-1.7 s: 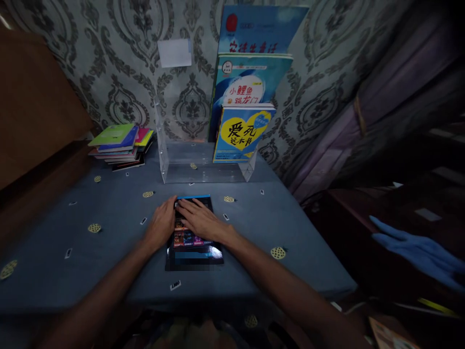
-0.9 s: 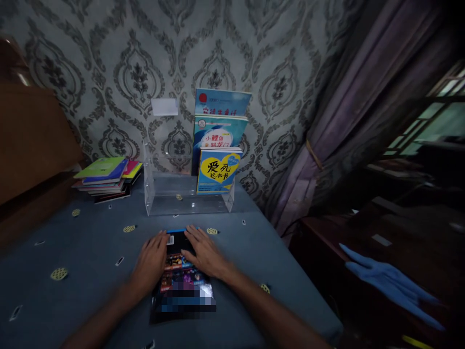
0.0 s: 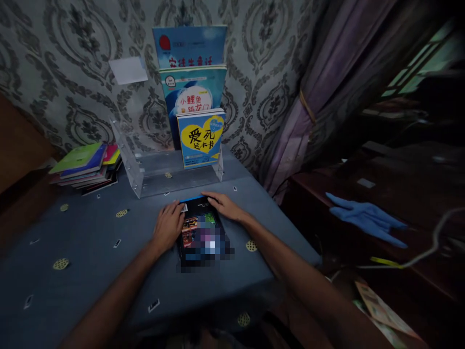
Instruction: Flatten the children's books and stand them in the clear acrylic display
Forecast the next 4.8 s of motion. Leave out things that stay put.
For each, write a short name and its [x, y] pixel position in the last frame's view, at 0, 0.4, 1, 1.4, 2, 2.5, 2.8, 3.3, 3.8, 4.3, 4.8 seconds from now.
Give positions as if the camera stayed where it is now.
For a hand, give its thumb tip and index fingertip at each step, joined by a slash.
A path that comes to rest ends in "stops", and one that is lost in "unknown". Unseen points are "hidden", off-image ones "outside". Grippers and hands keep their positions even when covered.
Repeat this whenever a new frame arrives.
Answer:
left hand: [182, 213]/[185, 206] [192, 215]/[190, 202] [211, 216]/[211, 200] [217, 227]/[220, 210] [225, 254]/[231, 230] [232, 281]/[244, 254] [197, 220]/[200, 203] [180, 228]/[185, 208] [178, 280]/[188, 248] unknown
right hand: [207, 198]/[199, 193] [208, 190]/[200, 187] [210, 187]/[201, 187] [209, 188]/[201, 188] [210, 188]/[201, 190] [210, 189]/[201, 192] [209, 189]/[200, 191] [209, 189]/[200, 190] [209, 190]/[201, 192] [207, 191]/[200, 192] [203, 196]/[198, 195]

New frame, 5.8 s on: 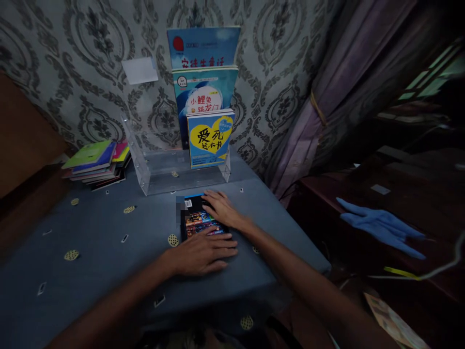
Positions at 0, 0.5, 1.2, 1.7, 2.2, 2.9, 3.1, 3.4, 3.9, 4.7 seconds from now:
left hand: [227, 267]/[241, 254] [223, 259]/[238, 252] [200, 222]/[203, 211] [180, 203]/[179, 194] [178, 200]/[177, 198] [171, 272]/[187, 250] [173, 243]/[184, 233] [170, 217]/[175, 206] [167, 216]/[169, 200] [171, 213]/[172, 203]
right hand: [202, 207]/[197, 199] [178, 219]/[172, 207] [207, 202]/[203, 195] [212, 201]/[209, 195] [206, 202]/[206, 195] [224, 235]/[206, 231] [217, 230]/[203, 228] [193, 225]/[183, 223] [172, 215]/[162, 210] [201, 201]/[194, 197]

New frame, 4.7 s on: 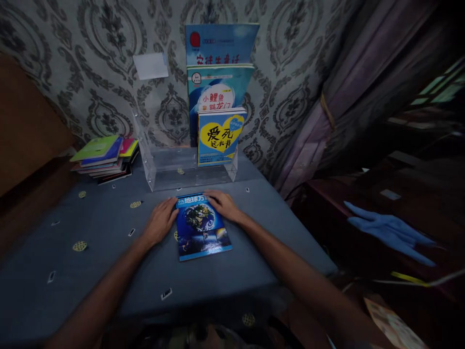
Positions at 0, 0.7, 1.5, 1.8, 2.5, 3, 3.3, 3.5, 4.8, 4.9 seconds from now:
left hand: [178, 209]/[178, 200] [182, 215]/[182, 198] [174, 269]/[187, 245] [181, 242]/[188, 225] [212, 212]/[213, 199] [221, 235]/[227, 222] [224, 267]/[238, 249] [220, 277]/[234, 253] [179, 281]/[189, 255] [179, 282]/[189, 255]
right hand: [208, 199]/[201, 195] [209, 191]/[203, 189] [210, 193]/[202, 190] [209, 194]/[202, 191] [212, 185]/[203, 188] [211, 186]/[203, 188] [211, 187]/[203, 190] [210, 187]/[204, 190] [201, 263]/[196, 232] [211, 260]/[205, 232]

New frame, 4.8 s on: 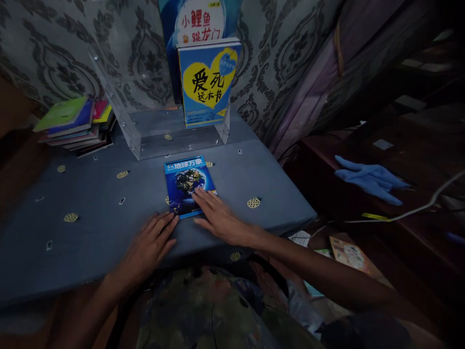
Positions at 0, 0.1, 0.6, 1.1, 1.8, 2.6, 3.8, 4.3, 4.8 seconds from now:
left hand: [173, 238]/[181, 216] [173, 238]/[181, 216] [181, 214]/[184, 198] [184, 176]/[186, 167] [182, 177]/[185, 166] [182, 176]/[185, 166] [182, 175]/[184, 164] [178, 176]/[175, 165] [171, 163]/[174, 166]
right hand: [193, 222]/[187, 195] [203, 218]/[195, 195] [211, 217]/[203, 198] [211, 218]/[203, 197] [199, 180]/[193, 171] [195, 171]/[191, 161] [192, 168]/[191, 156] [198, 187]/[195, 172] [197, 197]/[193, 179]

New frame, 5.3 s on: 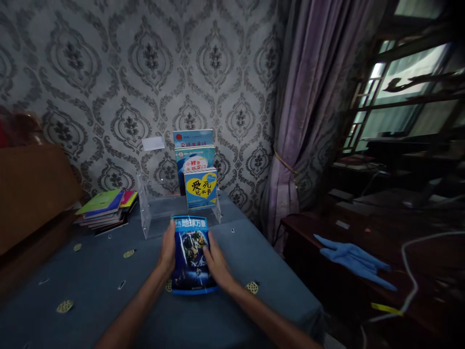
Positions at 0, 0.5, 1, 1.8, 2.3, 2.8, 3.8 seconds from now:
blue Earth book with black back cover: [193, 255] [192, 243] [196, 210] [203, 181] [205, 187] [205, 198] [204, 203]
right hand: [203, 247]/[206, 230] [212, 247]/[209, 230] [214, 214]/[210, 209] [218, 183]/[215, 180] [219, 188]/[217, 186] [218, 199]/[215, 195] [219, 199]/[214, 198]

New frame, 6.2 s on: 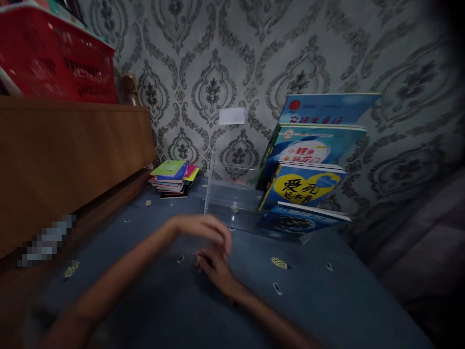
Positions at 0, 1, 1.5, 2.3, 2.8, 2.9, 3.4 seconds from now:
thin lime-green book: [168, 168] [173, 170] [170, 204] [175, 237] [188, 249] [190, 251] [208, 272]
left hand: [212, 214]/[213, 218] [172, 176]/[175, 174] [171, 190]/[162, 182] [167, 226]/[161, 225] [169, 249]/[166, 243] [170, 254]/[168, 246] [185, 278]/[182, 260]
right hand: [197, 253]/[193, 257] [200, 254]/[195, 258] [197, 253]/[193, 258] [202, 256]/[194, 254] [200, 282]/[192, 270] [202, 292]/[194, 278] [223, 346]/[214, 321]

